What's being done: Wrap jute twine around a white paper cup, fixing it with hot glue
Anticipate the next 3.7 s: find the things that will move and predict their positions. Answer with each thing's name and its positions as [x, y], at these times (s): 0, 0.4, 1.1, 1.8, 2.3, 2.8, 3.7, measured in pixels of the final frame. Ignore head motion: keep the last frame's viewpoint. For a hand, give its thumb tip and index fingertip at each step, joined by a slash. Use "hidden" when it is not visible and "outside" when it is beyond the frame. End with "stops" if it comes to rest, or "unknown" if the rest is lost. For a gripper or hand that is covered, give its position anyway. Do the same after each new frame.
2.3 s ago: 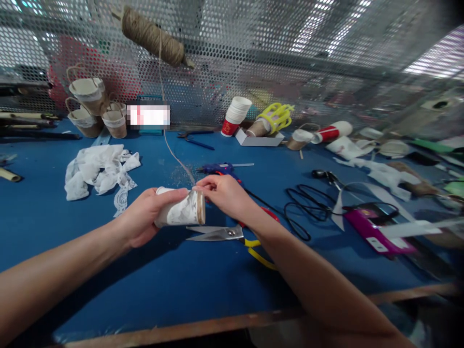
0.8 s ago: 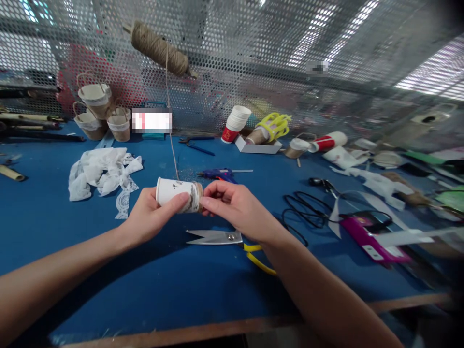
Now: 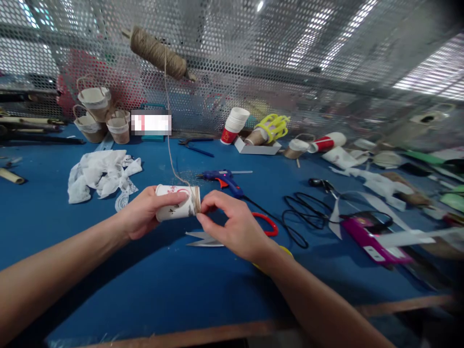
blue hot glue gun: [221, 179] [221, 179] [221, 179] [221, 179] [221, 179] [222, 178] [236, 205]
left hand: [189, 194]/[192, 197] [194, 202]/[192, 206] [194, 201]/[190, 203] [189, 199]/[187, 205] [186, 197]/[187, 201] [183, 197]/[182, 201] [183, 199]/[183, 205]
right hand: [202, 215]/[204, 217] [202, 216]/[206, 218] [196, 220]/[200, 225] [196, 217]/[200, 220] [195, 214]/[199, 213] [228, 188]/[229, 186] [229, 218]/[244, 234]

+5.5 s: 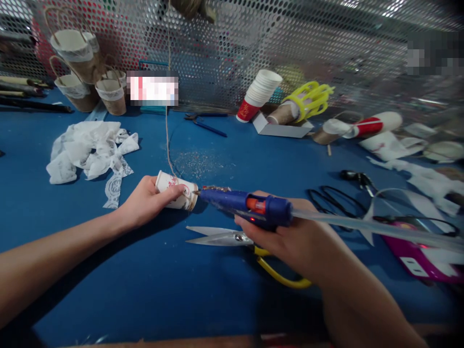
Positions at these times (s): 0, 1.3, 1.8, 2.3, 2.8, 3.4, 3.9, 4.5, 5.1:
blue hot glue gun: [250, 207] [249, 198] [250, 197] [251, 199] [253, 202] [255, 205] [251, 200] [247, 194] [248, 195]
right hand: [242, 216]/[242, 222] [245, 208]/[252, 227] [242, 210]/[252, 226] [244, 210]/[250, 226] [247, 216]/[262, 239] [254, 218]/[246, 232] unknown

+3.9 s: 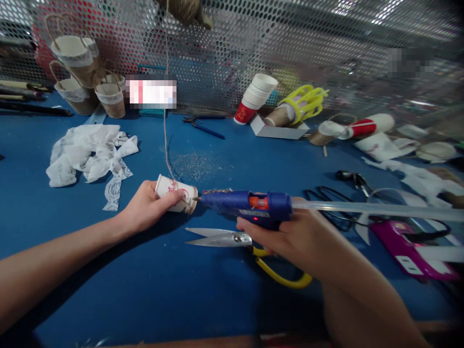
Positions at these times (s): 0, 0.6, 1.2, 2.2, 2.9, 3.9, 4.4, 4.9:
blue hot glue gun: [249, 201] [245, 195] [245, 196] [248, 200] [249, 208] [246, 199] [249, 203] [242, 194]

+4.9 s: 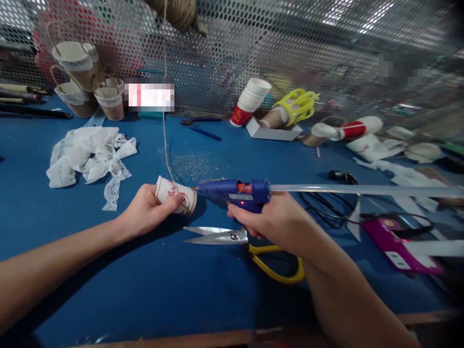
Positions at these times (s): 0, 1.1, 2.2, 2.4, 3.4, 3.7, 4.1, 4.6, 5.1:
white printed paper cup: [176, 196] [173, 189] [181, 206] [181, 207] [184, 212] [183, 211] [182, 210] [182, 210] [175, 198]
blue hot glue gun: [238, 192] [241, 158] [227, 165] stops
jute twine strand: [166, 152] [157, 140] [204, 136] [218, 126] [203, 139] [200, 143] [197, 143] [193, 145] [175, 147]
left hand: [184, 197]/[190, 201] [179, 190]/[184, 191] [191, 205]/[190, 213] [191, 203]/[190, 211] [194, 214]/[198, 220] [192, 215]/[196, 221] [191, 215]/[194, 219] [190, 212]/[190, 218] [184, 183]/[187, 191]
right hand: [232, 206]/[238, 220] [231, 166]/[236, 169] [196, 174]/[193, 175] [210, 169]/[206, 169] [201, 174]/[200, 177] [200, 179]/[198, 183] [197, 182]/[197, 187] [193, 185]/[193, 189] [204, 182]/[205, 190]

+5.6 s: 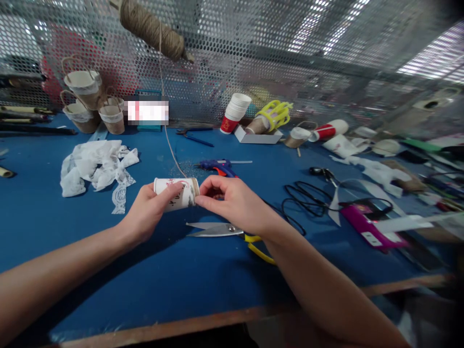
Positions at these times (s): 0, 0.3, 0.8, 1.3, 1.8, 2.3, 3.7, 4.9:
white printed paper cup: [176, 193] [181, 195] [181, 193] [180, 196] [185, 192] [185, 197] [189, 211] hidden
blue hot glue gun: [219, 167] [219, 167] [219, 167] [219, 167] [219, 167] [219, 167] [219, 167] [246, 162]
left hand: [185, 183]/[187, 189] [189, 181]/[195, 190] [191, 189]/[194, 188] [183, 176]/[187, 186] [189, 196]/[194, 200] [193, 192]/[196, 197] [195, 196]/[196, 215] unknown
right hand: [197, 198]/[202, 200] [199, 188]/[203, 194] [198, 195]/[204, 198] [199, 208]/[206, 210] [203, 199]/[210, 201] [203, 203]/[210, 205] [206, 191]/[192, 202] [237, 179]/[237, 181]

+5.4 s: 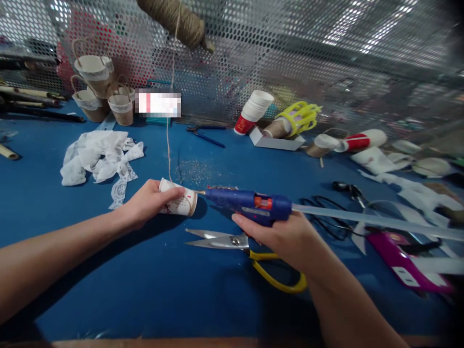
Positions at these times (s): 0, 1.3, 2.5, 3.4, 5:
blue hot glue gun: [254, 206] [243, 221] [246, 215] [247, 216] [246, 220]
right hand: [241, 221]/[236, 218] [235, 229]/[244, 234] [239, 220]/[242, 229] [240, 223]/[245, 232] [239, 227]/[248, 237]

